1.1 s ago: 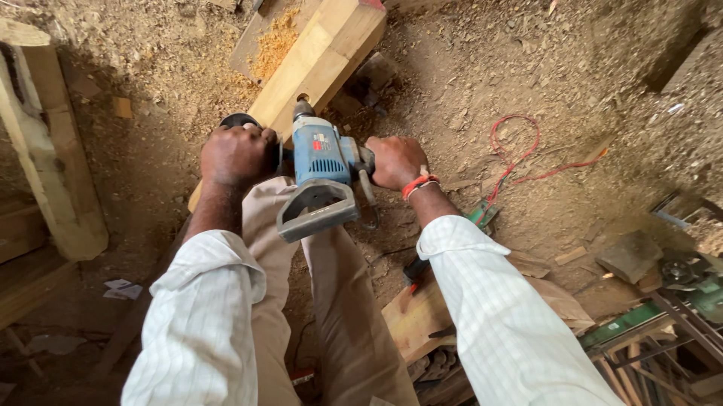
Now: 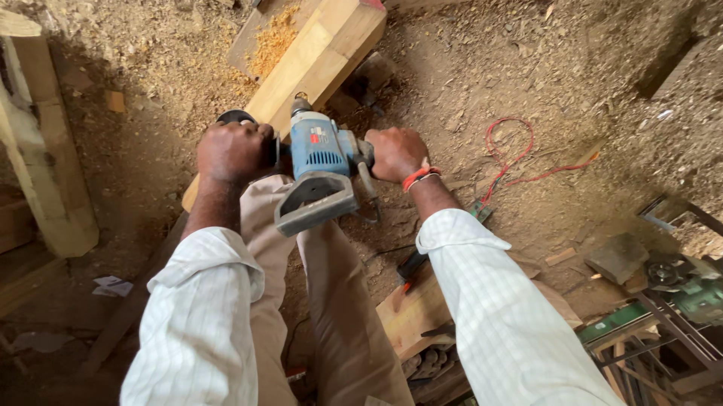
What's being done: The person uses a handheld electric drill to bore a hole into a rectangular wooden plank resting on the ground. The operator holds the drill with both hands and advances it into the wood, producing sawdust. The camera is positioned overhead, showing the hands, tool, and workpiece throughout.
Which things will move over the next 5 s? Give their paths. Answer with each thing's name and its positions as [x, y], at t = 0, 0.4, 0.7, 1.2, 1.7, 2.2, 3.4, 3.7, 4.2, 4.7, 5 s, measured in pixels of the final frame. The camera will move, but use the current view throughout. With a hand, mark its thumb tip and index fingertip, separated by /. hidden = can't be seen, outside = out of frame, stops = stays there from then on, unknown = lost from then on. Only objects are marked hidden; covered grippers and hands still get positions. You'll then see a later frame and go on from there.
blue electric drill: [317, 152] [314, 153] [314, 150] [319, 148] [318, 152] [314, 154] [360, 245] [339, 210] [353, 249] [320, 149] [310, 136]
left hand: [280, 150]/[261, 140] [271, 149]/[260, 140] [268, 149]/[260, 139] [278, 150]/[260, 142] [272, 155]/[257, 150] [259, 156]/[252, 155] [310, 241]/[305, 237] [281, 208]/[277, 211] [307, 247]/[299, 239] [276, 152]/[262, 153] [269, 147]/[265, 143]
right hand: [369, 159]/[375, 150] [368, 161]/[373, 153] [366, 161]/[374, 150] [368, 160]/[375, 149] [367, 165]/[371, 152] [362, 160]/[367, 150] [404, 248]/[406, 237] [383, 202]/[389, 196] [395, 249]/[389, 240] [384, 142]/[377, 132] [371, 122]/[362, 114]

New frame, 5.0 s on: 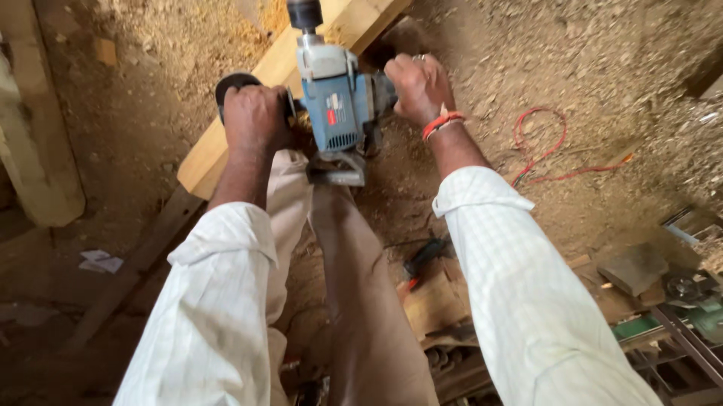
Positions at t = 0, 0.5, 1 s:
blue electric drill: [331, 104] [302, 104] [330, 87]
left hand: [281, 114]/[277, 108] [255, 110]/[254, 96] [276, 92]/[272, 87]
right hand: [404, 92]/[395, 80] [369, 94]/[361, 74] [400, 78]/[392, 65]

